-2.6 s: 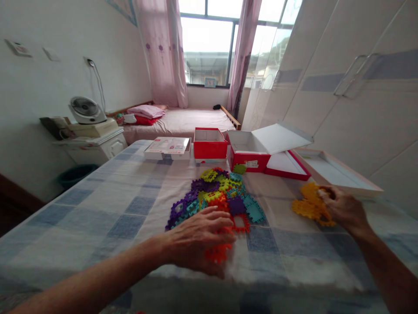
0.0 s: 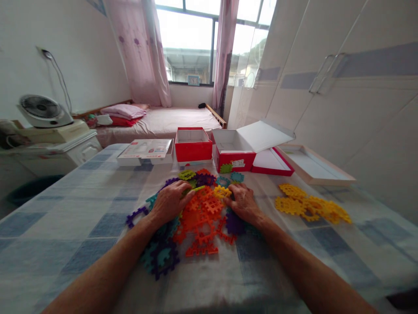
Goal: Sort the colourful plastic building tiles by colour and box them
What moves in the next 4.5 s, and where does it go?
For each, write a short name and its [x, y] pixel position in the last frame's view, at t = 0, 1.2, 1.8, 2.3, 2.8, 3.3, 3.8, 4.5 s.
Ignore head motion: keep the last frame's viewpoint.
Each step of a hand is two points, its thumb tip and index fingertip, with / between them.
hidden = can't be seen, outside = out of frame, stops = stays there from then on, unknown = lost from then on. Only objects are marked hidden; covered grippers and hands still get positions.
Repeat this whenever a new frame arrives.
yellow square frame tile: [222, 192] [301, 180] [296, 185] [296, 185] hidden hidden hidden hidden
bunch of lime green tiles: hidden [236, 188] [236, 188] [236, 188] [233, 173] [225, 168] [207, 166] [190, 165]
left hand: [194, 192]/[192, 191] [192, 191]/[191, 190] [176, 178]/[180, 182] [172, 175]/[178, 176] [169, 175]/[177, 179] [170, 176]/[174, 176] [187, 186]/[183, 184] [185, 186]/[180, 174]
right hand: [225, 198]/[227, 196] [310, 183]/[313, 182] [255, 214]/[248, 195] [240, 190]/[242, 184] [233, 180]/[235, 167] [222, 174]/[230, 164] [204, 171]/[211, 167] [189, 170]/[194, 163]

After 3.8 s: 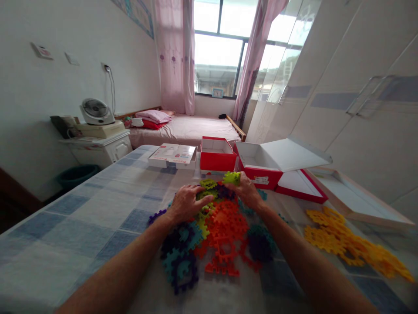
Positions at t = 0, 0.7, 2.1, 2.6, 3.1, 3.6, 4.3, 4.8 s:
bunch of lime green tiles: [231, 179] [213, 175] [205, 188] [202, 192] [239, 186] [284, 200] stops
left hand: [210, 196]/[206, 193] [208, 196]/[204, 183] [193, 185]/[197, 186] [192, 180]/[197, 181] [194, 181]/[198, 182] stops
right hand: [227, 183]/[235, 180] [212, 180]/[218, 174] [205, 196]/[211, 189] [197, 205]/[199, 183] [238, 193]/[242, 180] [283, 202]/[291, 191] [273, 216]/[271, 215] [282, 203]/[278, 199]

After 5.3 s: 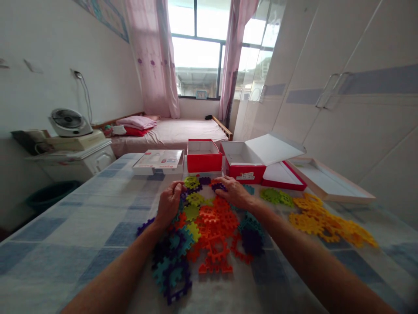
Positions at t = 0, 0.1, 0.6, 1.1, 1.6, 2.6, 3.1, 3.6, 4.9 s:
lime green gear tiles: [191, 183] [191, 183] [189, 182] [202, 174] [192, 192] hidden hidden hidden hidden
lime green square tiles: hidden hidden hidden hidden hidden [192, 211] [192, 210] [210, 199] [270, 192]
left hand: [180, 185]/[185, 185] [179, 184]/[184, 184] [175, 183]/[180, 181] [176, 183]/[181, 181] [177, 184]/[181, 181] [173, 182]/[178, 180] [170, 180]/[176, 180] [173, 181]/[179, 181] [174, 183]/[180, 182]
right hand: [217, 191]/[214, 181] [207, 187]/[204, 178] [192, 184]/[193, 182] [203, 179]/[203, 181] [197, 194]/[198, 196] [243, 193]/[240, 187] [194, 212]/[192, 205] [215, 200]/[213, 196] [275, 182]/[274, 179]

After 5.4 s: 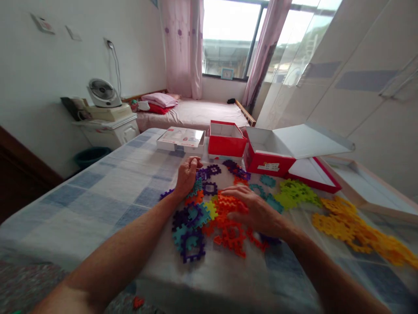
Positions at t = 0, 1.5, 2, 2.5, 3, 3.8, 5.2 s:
lime green gear: [210, 209] [238, 184] [228, 187] [279, 166] [277, 181] hidden hidden
left hand: [195, 160]/[201, 160] [211, 201]/[220, 201] [225, 182]/[228, 175] [220, 175]/[225, 174] [212, 169]/[217, 168] [207, 167]/[212, 165] [207, 168]/[210, 167]
right hand: [230, 211]/[222, 195] [245, 183]/[240, 183] [233, 188]/[229, 186] [283, 169]/[278, 157] [280, 179]/[277, 173] [269, 180]/[266, 182] [275, 184]/[270, 183]

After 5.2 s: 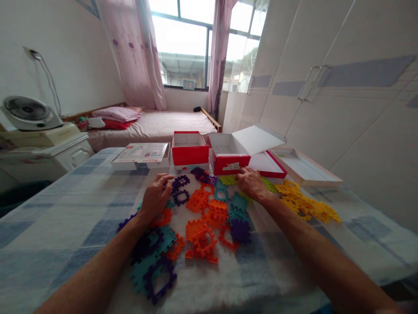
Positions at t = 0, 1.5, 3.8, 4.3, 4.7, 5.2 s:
bunch of orange tiles: [206, 204] [190, 204] hidden hidden hidden [346, 211]
left hand: [171, 182]/[175, 179] [151, 177]/[156, 176] [163, 180]/[166, 181] stops
right hand: [238, 181]/[235, 182] [194, 218]/[191, 194] unknown

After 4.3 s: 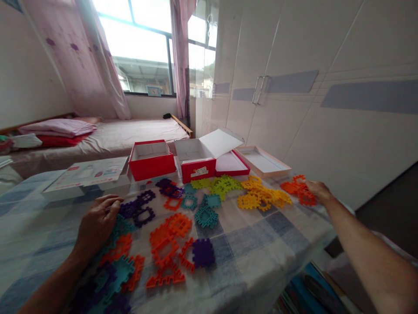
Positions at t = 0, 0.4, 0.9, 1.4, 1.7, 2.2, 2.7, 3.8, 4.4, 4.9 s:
stack of orange frame tiles: [170, 236] [170, 236] [170, 236] [170, 236] [170, 236] [159, 235] [168, 211] [253, 174] [286, 184] [277, 190]
left hand: [118, 203]/[123, 203] [118, 203]/[123, 203] [118, 203]/[125, 202] [117, 201]/[126, 202] [117, 201]/[127, 202] [117, 202]/[127, 202] [149, 216]/[160, 206] [151, 218]/[159, 211] [152, 219]/[158, 211] [152, 219]/[161, 215]

